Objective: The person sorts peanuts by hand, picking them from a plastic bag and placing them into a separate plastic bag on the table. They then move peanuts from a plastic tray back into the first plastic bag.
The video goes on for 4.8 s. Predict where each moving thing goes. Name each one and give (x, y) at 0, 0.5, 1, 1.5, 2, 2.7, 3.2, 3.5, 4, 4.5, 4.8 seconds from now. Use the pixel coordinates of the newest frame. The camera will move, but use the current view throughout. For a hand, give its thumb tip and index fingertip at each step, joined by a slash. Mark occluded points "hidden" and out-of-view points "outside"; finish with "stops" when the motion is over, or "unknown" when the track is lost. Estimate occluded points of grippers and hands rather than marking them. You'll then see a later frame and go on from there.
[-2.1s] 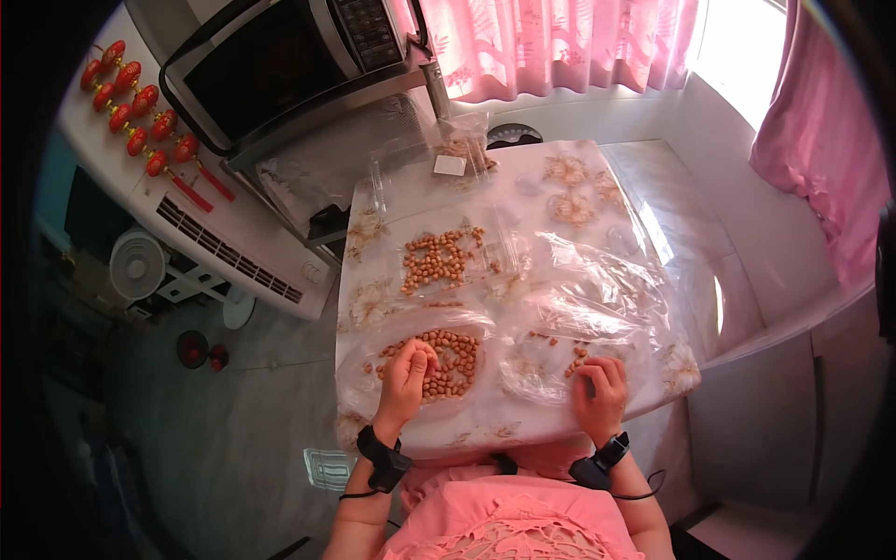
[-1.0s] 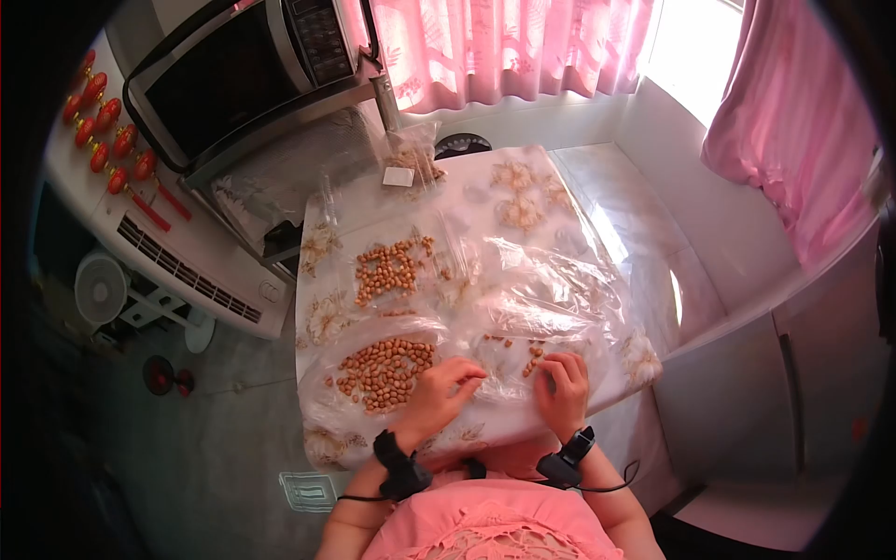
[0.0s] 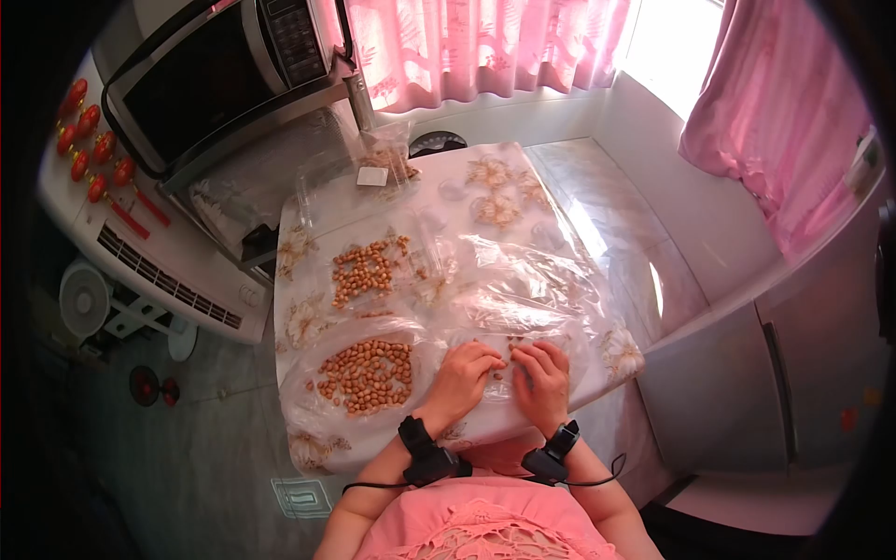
brown peanut: hidden hidden hidden hidden (506, 368) (504, 368) (507, 370) (504, 372) (424, 359) hidden hidden
left hand: (486, 369)/(499, 364) (471, 366)/(484, 361) (468, 367)/(479, 362) (476, 371)/(482, 365) (509, 374)/(504, 365) (503, 372)/(500, 369) (501, 373)/(498, 369) (499, 375)/(497, 369) (421, 360)/(426, 361) (353, 378)/(364, 394) (364, 370)/(366, 367)
right hand: (523, 369)/(521, 353) (523, 371)/(521, 358) (515, 371)/(516, 360) (516, 370)/(516, 362) stops

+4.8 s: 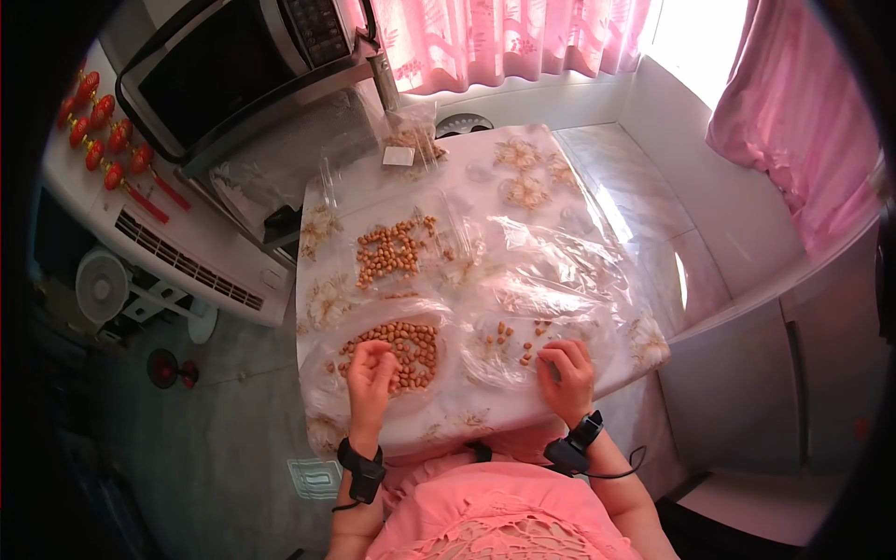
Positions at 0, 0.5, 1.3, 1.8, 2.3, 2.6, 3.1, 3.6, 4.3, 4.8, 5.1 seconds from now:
left hand: (388, 352)/(389, 349) (495, 339)/(501, 337) (498, 341)/(502, 341) (497, 347)/(501, 347) (503, 351)/(506, 352) (499, 346)/(502, 337) (504, 357)/(501, 347) (504, 359)/(503, 352) (498, 350)/(496, 348) (487, 338)/(494, 357) (490, 341)/(495, 359)

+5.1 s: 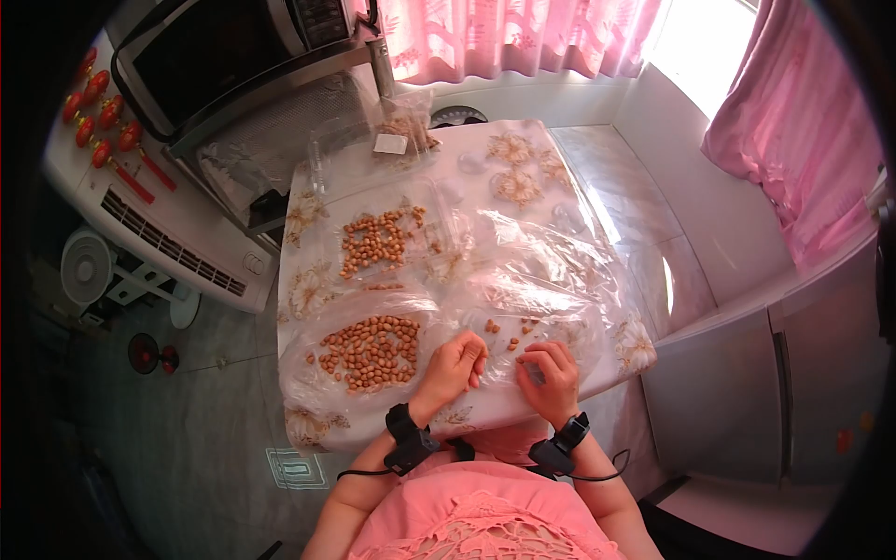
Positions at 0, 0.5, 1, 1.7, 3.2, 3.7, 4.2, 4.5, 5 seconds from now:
brown peanut: (479, 344) (384, 341) (510, 358) (512, 361) (512, 364) (514, 365) (375, 290) (370, 308) (345, 277)
left hand: (476, 338)/(480, 356) (388, 342)/(382, 335) (509, 361)/(509, 354) (511, 364)/(509, 367) (510, 368)/(510, 364) (509, 369)/(509, 363) (380, 295)/(386, 291) (364, 306)/(369, 304) (342, 277)/(350, 277)

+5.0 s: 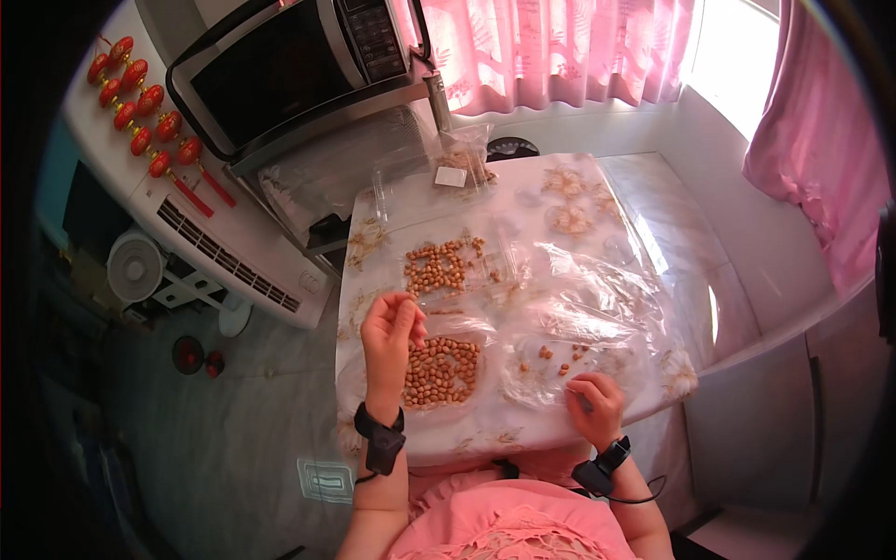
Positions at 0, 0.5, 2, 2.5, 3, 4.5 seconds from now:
left hand: (409, 300)/(416, 301) (409, 281)/(404, 277) (551, 392)/(553, 380) (555, 394)/(554, 389) (556, 390)/(554, 389) (427, 365)/(439, 388)

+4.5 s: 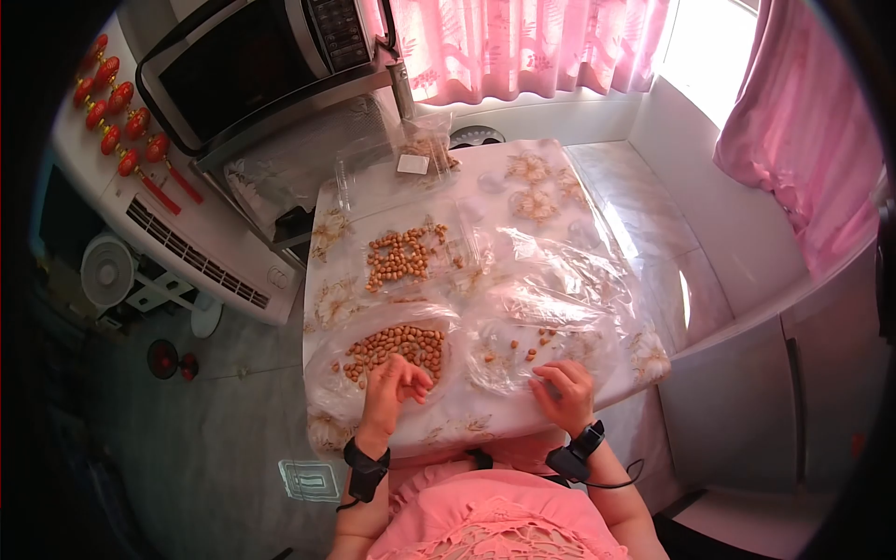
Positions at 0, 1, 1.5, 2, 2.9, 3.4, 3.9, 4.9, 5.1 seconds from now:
brown peanut: (514, 344) (513, 341) (522, 351) (531, 377) (530, 377) (531, 377) (531, 379) (533, 376) (522, 378)
left hand: (391, 354)/(404, 377) (515, 350)/(515, 342) (521, 356)/(518, 349) (528, 375)/(529, 371) (526, 377)/(526, 370) (526, 380)/(529, 370) (527, 380)/(529, 370) (529, 379)/(532, 372) (515, 380)/(518, 373)

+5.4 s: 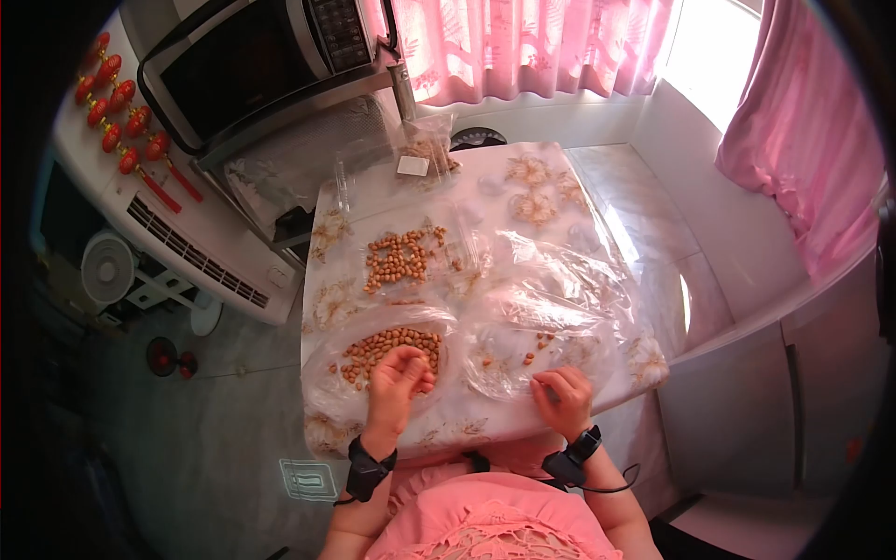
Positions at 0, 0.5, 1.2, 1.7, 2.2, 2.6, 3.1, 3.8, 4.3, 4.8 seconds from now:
brown peanut: (529, 358) (529, 358) (530, 358) (530, 362) (528, 366) (527, 372) (515, 365) (506, 369) stops
left hand: (418, 360)/(420, 355) (475, 369)/(479, 365) (530, 364)/(531, 352) (529, 366)/(528, 360) (525, 370)/(523, 364) (525, 378)/(524, 371) (513, 369)/(518, 364) (499, 368)/(506, 363) stops

